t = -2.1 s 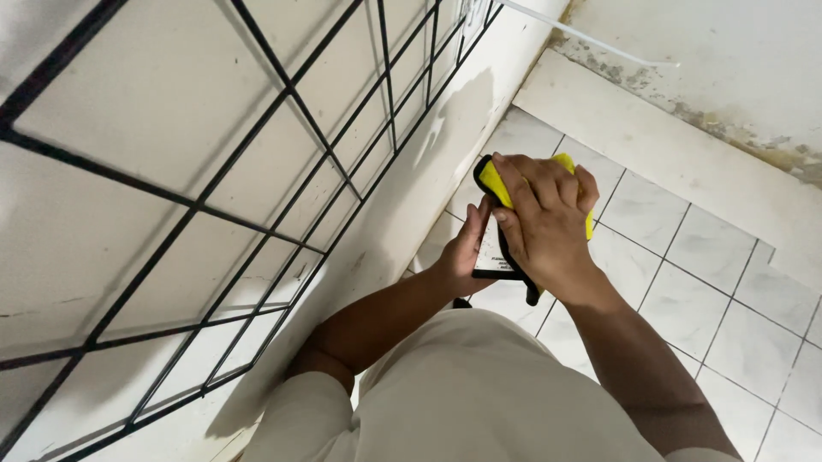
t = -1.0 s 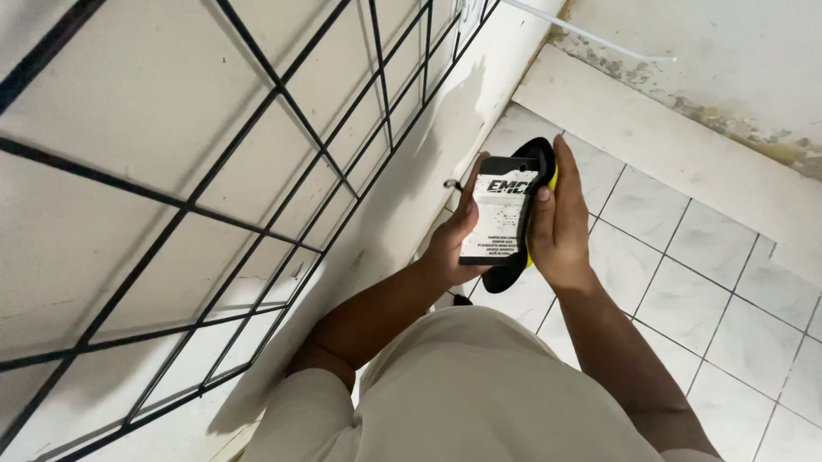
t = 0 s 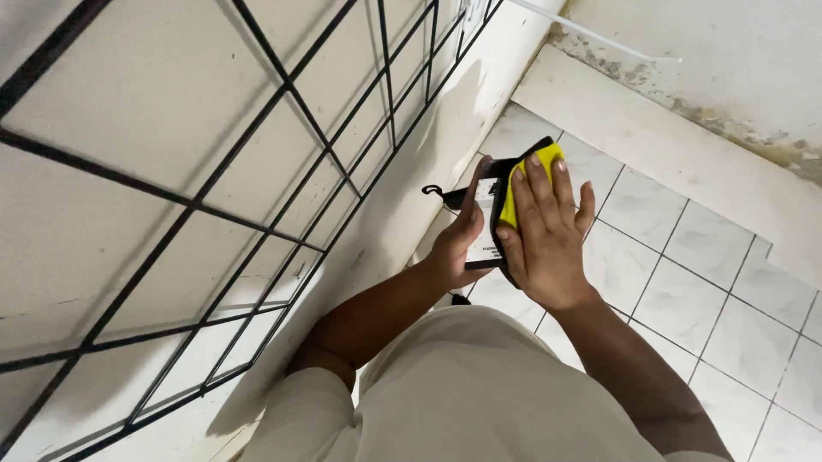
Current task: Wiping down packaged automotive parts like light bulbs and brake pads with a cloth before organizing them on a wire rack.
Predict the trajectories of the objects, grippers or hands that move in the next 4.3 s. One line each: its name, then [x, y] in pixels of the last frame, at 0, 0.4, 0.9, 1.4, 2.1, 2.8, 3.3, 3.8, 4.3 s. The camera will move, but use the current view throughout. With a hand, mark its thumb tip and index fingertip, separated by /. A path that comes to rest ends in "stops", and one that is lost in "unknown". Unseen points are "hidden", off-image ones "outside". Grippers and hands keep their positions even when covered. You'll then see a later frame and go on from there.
yellow brake pad package: [495, 213] [508, 225] [507, 229] [503, 220] [506, 221] [492, 193] [513, 173] [496, 163] [514, 160]
yellow and black cloth: [524, 199] [531, 213] [542, 227] [538, 225] [545, 228] [502, 256] [538, 227] [504, 227] [519, 230]
left hand: [499, 253]/[476, 167] [496, 238]/[502, 172] [505, 267]/[497, 201] [503, 271]/[473, 207] [468, 213]/[481, 165] [450, 187]/[457, 136] [508, 187]/[483, 125] [427, 140]/[514, 117] [448, 125]/[535, 110]
right hand: [495, 228]/[513, 172] [534, 189]/[529, 163] [540, 183]/[535, 191] [562, 177]/[535, 177] [574, 170]/[560, 190] [520, 219]/[518, 222] [552, 204]/[557, 210] [498, 247]/[496, 228] [503, 239]/[489, 232]

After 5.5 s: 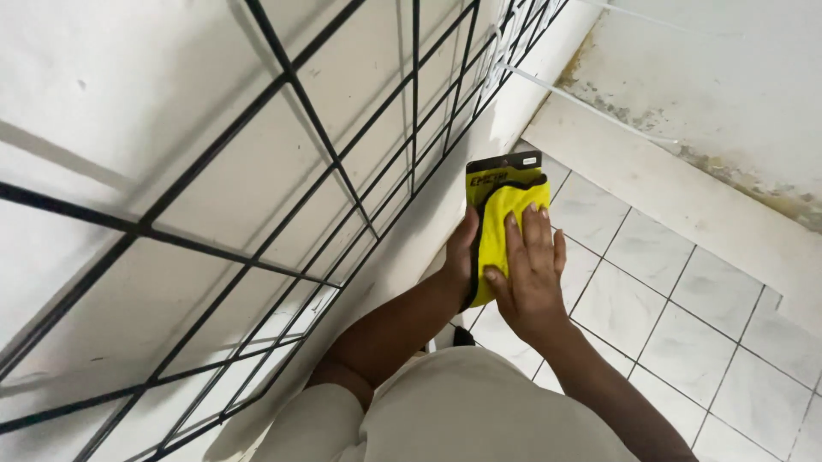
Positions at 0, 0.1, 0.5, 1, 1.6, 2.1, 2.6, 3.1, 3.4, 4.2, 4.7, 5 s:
yellow brake pad package: [503, 200] [494, 210] [516, 203] [529, 223] [516, 217] [515, 209] [519, 211] [516, 207] [513, 200] [524, 200] [527, 199] [524, 192]
yellow and black cloth: [503, 234] [511, 240] [538, 254] [504, 293] [504, 281] [495, 270] [490, 275] [491, 270] [494, 269] [492, 269] [502, 266] [504, 259]
left hand: [467, 207]/[513, 206] [470, 205]/[507, 199] [503, 227]/[503, 205] [511, 256]/[501, 223] [493, 248]/[493, 209] [490, 239]/[491, 202] [489, 236]/[493, 195] [489, 238]/[490, 199] [484, 227]/[486, 188] [486, 238]/[490, 184] [482, 240]/[488, 189] [482, 236]/[486, 181]
right hand: [489, 266]/[513, 215] [503, 254]/[542, 200] [546, 228]/[559, 190] [517, 271]/[525, 245] [530, 247]/[526, 238] [513, 247]/[522, 226] [493, 251]/[515, 224] [496, 246]/[518, 220] [514, 238]/[522, 218] [493, 248]/[517, 223] [499, 240]/[520, 219] [505, 233]/[523, 216]

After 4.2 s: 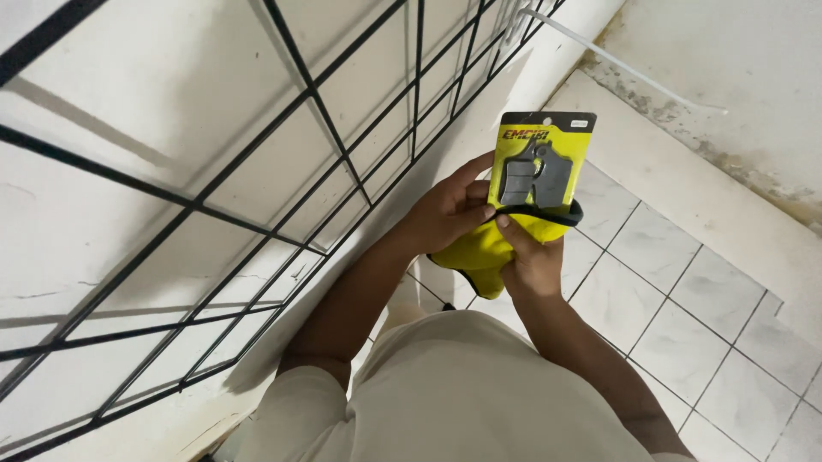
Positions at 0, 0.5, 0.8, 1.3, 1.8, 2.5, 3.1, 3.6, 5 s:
yellow brake pad package: [537, 173] [540, 173] [537, 164] [528, 159] [532, 168] [529, 167] [533, 172] [546, 175] [568, 167]
yellow and black cloth: [495, 246] [505, 244] [508, 236] [504, 238] [503, 241] [507, 240] [521, 243] [518, 246] [550, 243]
left hand: [491, 212]/[501, 152] [486, 214]/[498, 158] [486, 210]/[497, 148] [484, 195]/[489, 164] [489, 202]/[493, 173] [484, 199]/[489, 170] [486, 200]/[495, 174] [504, 217]/[510, 155] [522, 209]/[524, 135]
right hand: [497, 224]/[526, 198] [505, 216]/[529, 194] [512, 209]/[534, 191] [495, 216]/[523, 194] [495, 219]/[525, 194] [508, 215]/[534, 193] [520, 217]/[548, 198] [522, 217]/[542, 199] [557, 216]/[573, 199]

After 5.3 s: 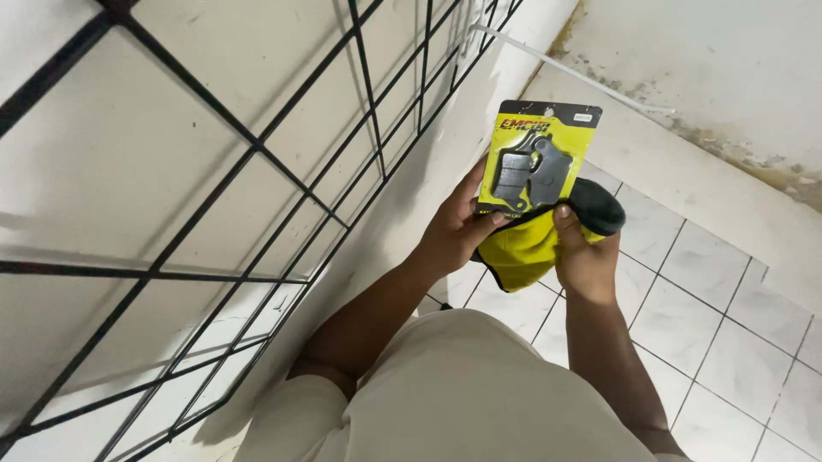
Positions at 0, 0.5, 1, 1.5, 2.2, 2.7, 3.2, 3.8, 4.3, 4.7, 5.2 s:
yellow brake pad package: [534, 163] [546, 164] [530, 154] [552, 178] [558, 187] [563, 194] [563, 190] [564, 193] [553, 188] stops
yellow and black cloth: [538, 239] [590, 218] [570, 228] [544, 222] [550, 224] [556, 225] [561, 221] [557, 224] [547, 219] [541, 224] [541, 223]
left hand: [498, 217]/[488, 152] [514, 221]/[501, 157] [507, 215]/[484, 156] [521, 236]/[509, 181] [520, 242]/[516, 190] [515, 244]/[523, 196] [523, 244]/[527, 195] [521, 239]/[525, 197] [509, 232]/[517, 187] [508, 233]/[505, 184] [511, 238]/[509, 190]
right hand: [555, 206]/[561, 191] [573, 233]/[569, 225] [644, 278]/[585, 214] [530, 223]/[582, 196] [556, 225]/[590, 207] [559, 227]/[597, 211] [564, 225]/[600, 209] [564, 218]/[600, 214] [555, 213]/[585, 203] [539, 228]/[575, 201] [547, 219]/[580, 206]

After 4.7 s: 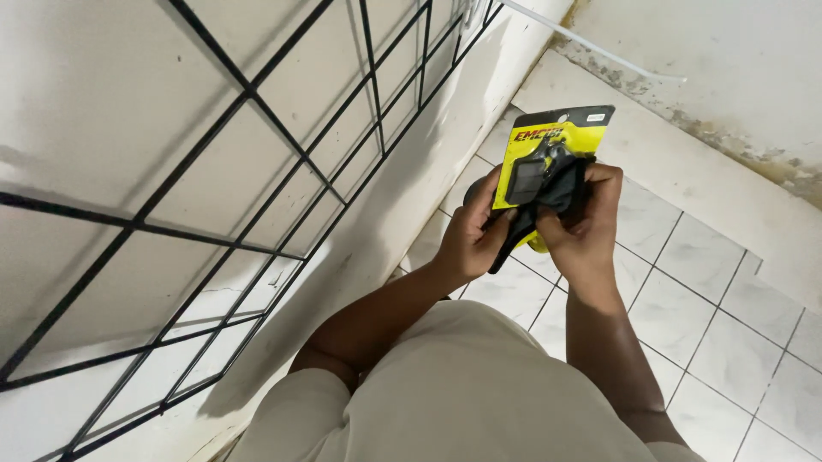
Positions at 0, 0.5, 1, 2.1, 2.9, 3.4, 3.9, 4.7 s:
yellow brake pad package: [547, 167] [549, 170] [555, 173] [564, 169] [565, 173] [560, 171] [552, 161] [542, 148]
yellow and black cloth: [542, 205] [542, 205] [545, 208] [550, 212] [549, 214] [544, 221] [544, 227] [535, 219]
left hand: [508, 215]/[506, 164] [511, 220]/[510, 170] [513, 221]/[514, 172] [521, 219]/[523, 169] [520, 220]/[521, 169] [515, 215]/[513, 163] [515, 209]/[512, 156] [514, 198]/[496, 145]
right hand: [540, 210]/[577, 182] [548, 200]/[582, 187] [550, 196]/[588, 194] [552, 196]/[591, 196] [551, 199]/[592, 204] [537, 207]/[580, 204] [537, 210]/[571, 189] [539, 210]/[542, 207]

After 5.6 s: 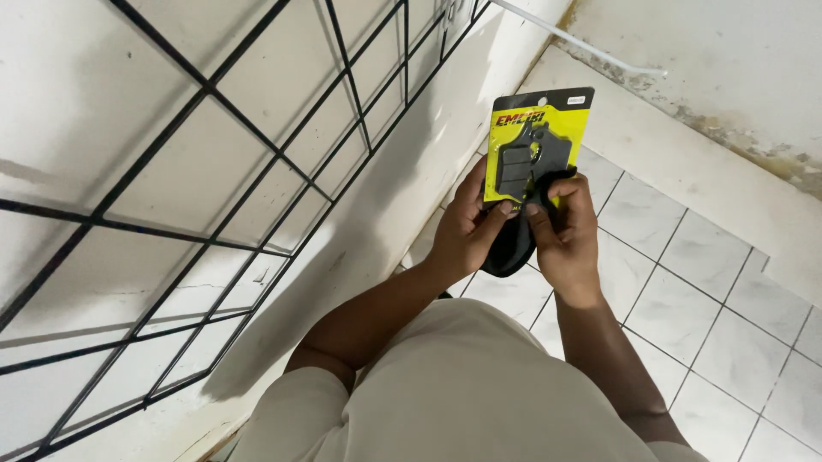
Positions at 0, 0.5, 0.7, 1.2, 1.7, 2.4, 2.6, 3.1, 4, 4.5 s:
yellow brake pad package: [536, 154] [536, 156] [532, 154] [534, 156] [548, 168] [544, 161] [548, 168] [551, 165] [539, 157] [532, 157]
yellow and black cloth: [524, 227] [518, 236] [523, 233] [526, 231] [532, 227] [530, 222] [533, 217] [539, 210] [528, 219] [529, 231]
left hand: [504, 206]/[490, 152] [499, 207]/[486, 154] [500, 204]/[486, 148] [501, 203]/[484, 146] [511, 215]/[502, 161] [508, 211]/[499, 156] [514, 219]/[505, 168] [515, 219]/[507, 170] [504, 208]/[496, 152] [503, 209]/[484, 145]
right hand: [527, 207]/[545, 202] [535, 205]/[551, 206] [539, 201]/[559, 201] [535, 207]/[555, 206] [531, 204]/[553, 198] [528, 205]/[548, 202] [538, 193]/[557, 197] [545, 193]/[560, 194] [524, 202]/[546, 195] [533, 208]/[545, 194]

